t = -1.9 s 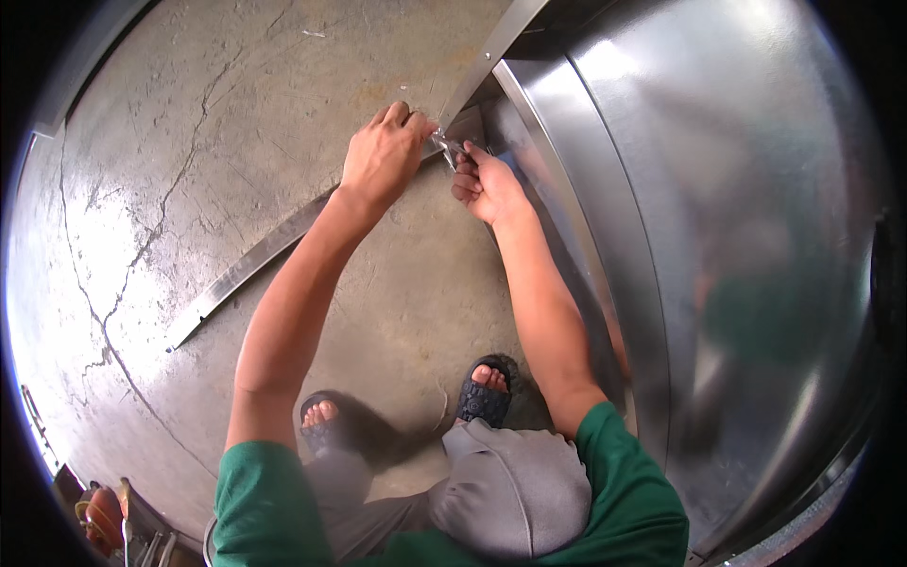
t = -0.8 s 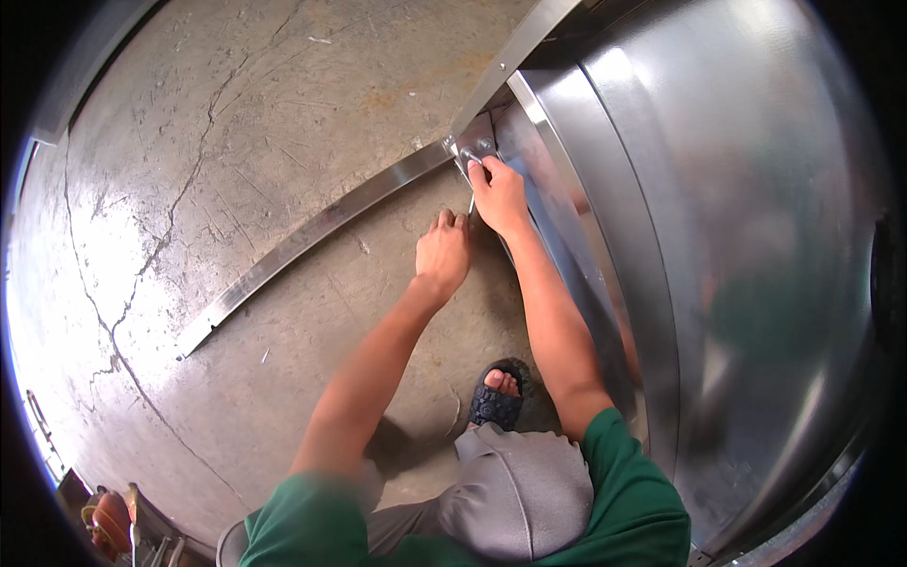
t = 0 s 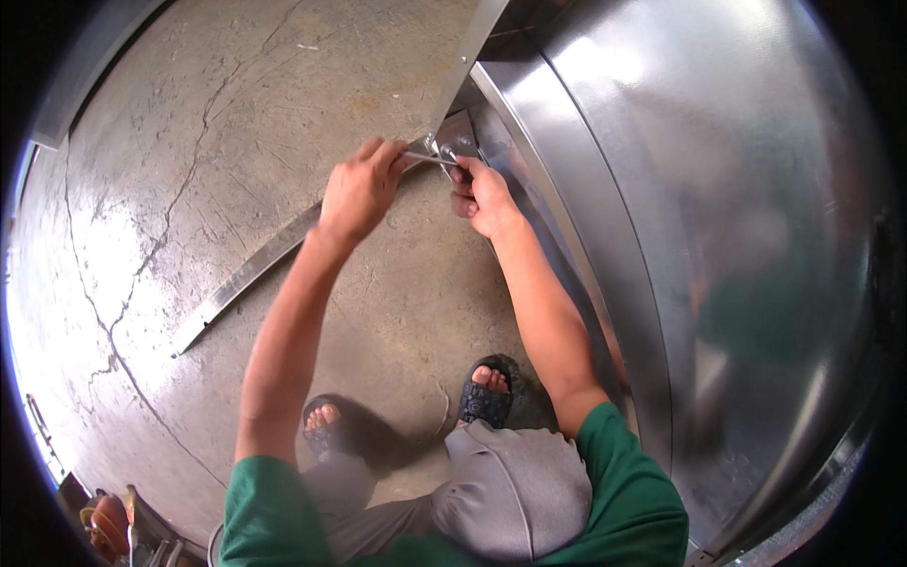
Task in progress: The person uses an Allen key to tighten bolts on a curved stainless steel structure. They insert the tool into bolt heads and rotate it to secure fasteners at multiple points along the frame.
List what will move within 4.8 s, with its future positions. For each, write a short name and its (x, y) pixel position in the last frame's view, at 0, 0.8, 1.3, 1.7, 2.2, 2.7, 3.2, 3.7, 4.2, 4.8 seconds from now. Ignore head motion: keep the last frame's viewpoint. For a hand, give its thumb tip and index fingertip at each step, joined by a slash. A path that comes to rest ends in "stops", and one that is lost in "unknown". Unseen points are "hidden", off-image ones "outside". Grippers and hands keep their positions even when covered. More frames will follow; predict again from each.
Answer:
silver L-shaped Allen key: (428, 159) (441, 133) (428, 186) (464, 200) (473, 198) (475, 185) (482, 177) (479, 166) (479, 175) (482, 176)
left hand: (405, 162)/(401, 153) (425, 118)/(420, 107) (405, 217)/(399, 215) (464, 229)/(457, 230) (457, 182)/(456, 192) (467, 156)/(477, 173) (463, 150)/(475, 160) (458, 149)/(473, 153) (462, 151)/(475, 158) (466, 154)/(475, 158)
right hand: (461, 159)/(464, 179) (463, 150)/(469, 163) (450, 152)/(456, 171) (460, 157)/(474, 172) (490, 213)/(485, 205) (488, 213)/(488, 201) (506, 194)/(482, 210) (475, 185)/(473, 199) (502, 196)/(495, 192) (501, 203)/(491, 195)

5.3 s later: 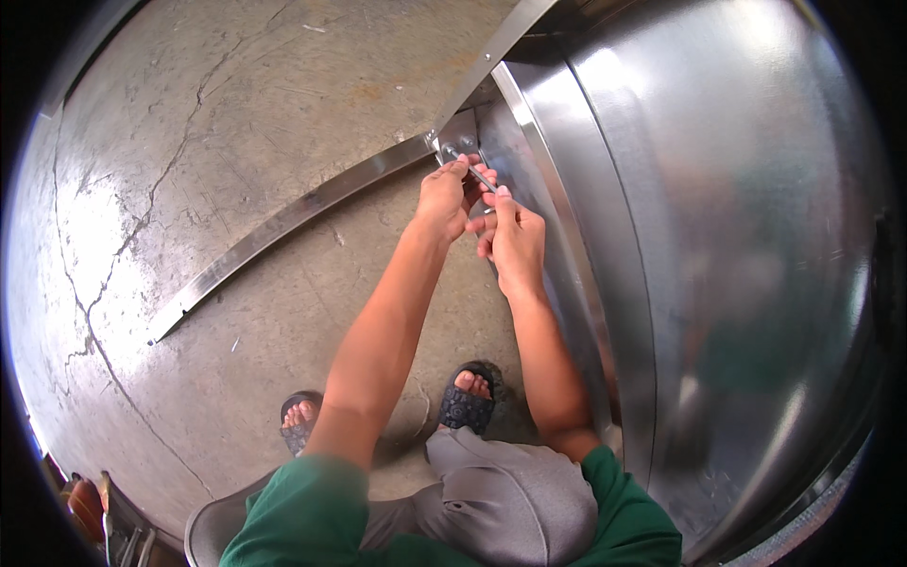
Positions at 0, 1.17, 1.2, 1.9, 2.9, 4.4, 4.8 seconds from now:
right hand: (494, 198)/(481, 202) (501, 207)/(499, 193) (504, 204)/(501, 189) (492, 193)/(483, 201) (496, 196)/(493, 178) (512, 192)/(517, 209) (504, 207)/(502, 194)

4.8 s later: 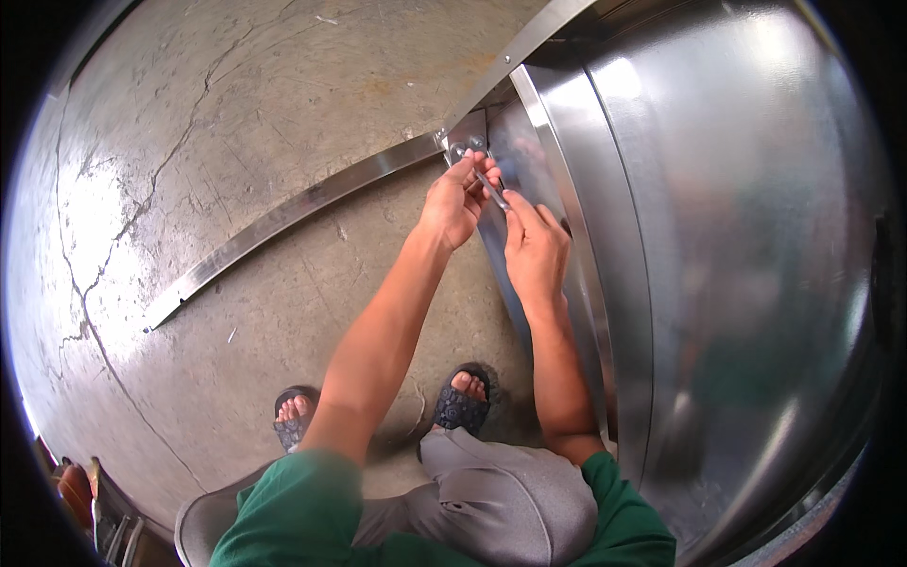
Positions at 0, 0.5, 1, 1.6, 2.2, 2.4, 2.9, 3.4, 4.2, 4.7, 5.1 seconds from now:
silver L-shaped Allen key: (488, 184) (428, 241) (406, 277) (422, 292) (427, 300) (433, 300) (462, 264) (503, 191) (503, 170) stops
small silver bolt: (459, 153) (460, 152) (457, 148) (487, 182) (516, 216) (513, 230) (503, 267) stops
left hand: (470, 159)/(483, 157) (425, 202)/(440, 194) (404, 237)/(416, 229) (424, 258)/(435, 250) (435, 269)/(444, 263) (437, 267)/(448, 263) (455, 220)/(474, 221) (490, 161)/(504, 171) (488, 146)/(499, 157) stops
right hand: (511, 210)/(509, 197) (493, 171)/(491, 189) (457, 152)/(466, 152) (463, 148)/(468, 156) (508, 215)/(516, 208) (515, 231)/(520, 222) (470, 296)/(458, 302) (514, 219)/(516, 224) (516, 193)/(516, 200) (525, 175)/(505, 190) (516, 183)/(507, 193)

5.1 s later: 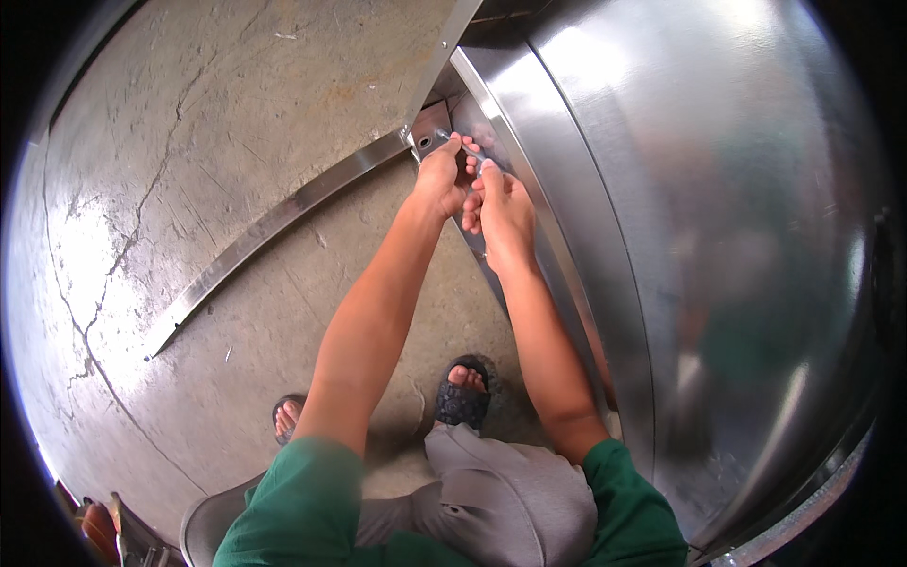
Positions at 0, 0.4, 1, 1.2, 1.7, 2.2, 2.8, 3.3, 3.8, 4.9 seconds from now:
silver L-shaped Allen key: (471, 152) (453, 176) (424, 136) (426, 130) (418, 150) (416, 149) (418, 146) (421, 147) (426, 151) (417, 169)
left hand: (454, 135)/(465, 143) (426, 163)/(422, 182) (402, 138)/(397, 122) (408, 121)/(404, 109) (394, 155)/(391, 147) (399, 160)/(390, 156) (393, 160)/(383, 160) (396, 154)/(387, 154) (386, 176)/(383, 172) (396, 185)/(395, 177)
right hand: (483, 168)/(476, 180) (487, 167)/(474, 178) (454, 139)/(446, 150) (452, 138)/(446, 146) (451, 134)/(444, 142) (452, 131)/(441, 143) (459, 133)/(441, 152) (453, 140)/(446, 153) (405, 147)/(400, 164) (453, 151)/(444, 166)

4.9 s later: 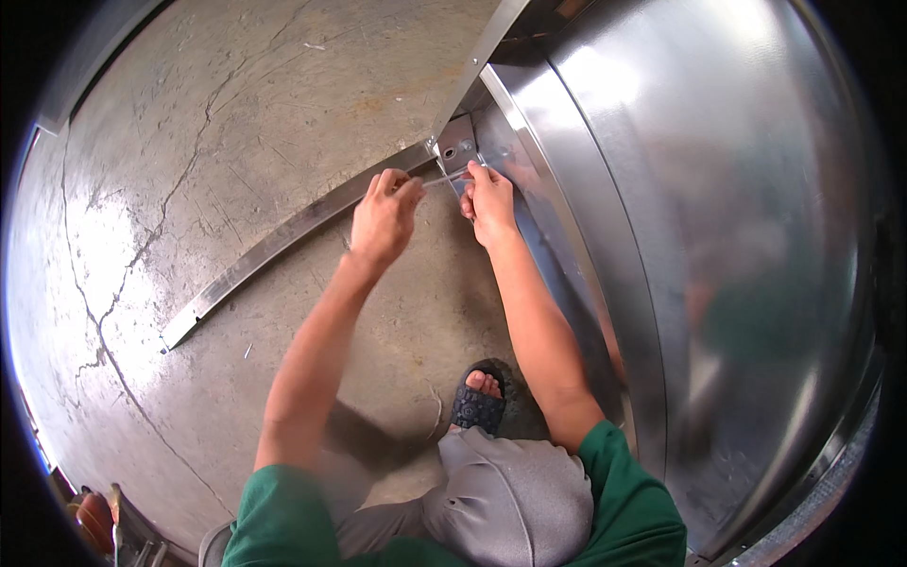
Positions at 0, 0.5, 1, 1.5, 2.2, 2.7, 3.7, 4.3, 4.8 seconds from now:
silver L-shaped Allen key: (442, 179) (454, 142) (455, 139) (443, 164) (461, 194) (464, 189) (458, 141) (448, 152) (450, 178)
left hand: (422, 193)/(421, 186) (420, 140)/(427, 135) (425, 131)/(426, 124) (412, 181)/(410, 177) (454, 227)/(444, 218) (454, 221)/(449, 223) (437, 140)/(435, 133) (429, 153)/(421, 151) (432, 198)/(423, 197)
right hand: (476, 163)/(467, 177) (482, 151)/(474, 160) (483, 149)/(478, 158) (484, 149)/(472, 162) (469, 162)/(474, 173) (468, 165)/(471, 177) (483, 144)/(472, 157) (476, 148)/(473, 158) (468, 156)/(466, 174)

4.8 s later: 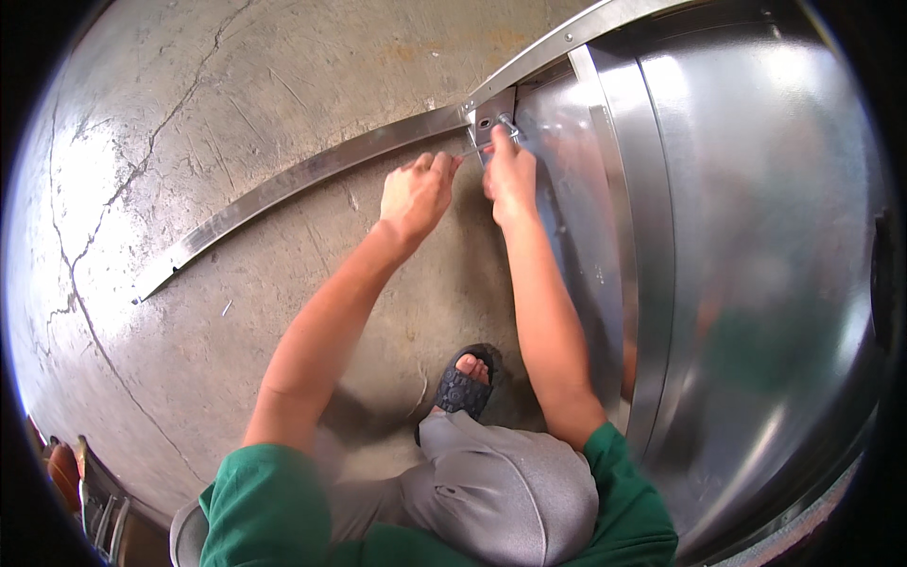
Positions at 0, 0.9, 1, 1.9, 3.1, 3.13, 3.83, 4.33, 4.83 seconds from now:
silver L-shaped Allen key: (478, 149) (485, 167) (487, 173) (529, 153) (530, 152) (529, 151) (536, 153) (532, 150) (525, 154)
left hand: (456, 167)/(445, 164) (478, 218)/(469, 223) (482, 215)/(476, 226) (524, 126)/(527, 140) (513, 129)/(522, 139) (512, 128)/(521, 138) (516, 128)/(524, 135) (514, 127)/(524, 133) (527, 133)/(523, 151)
right hand: (501, 130)/(494, 148) (497, 142)/(496, 153) (496, 147)/(493, 156) (532, 184)/(523, 205) (561, 166)/(540, 186) (561, 164)/(542, 185) (554, 164)/(553, 185) (553, 152)/(544, 175) (535, 155)/(533, 190)

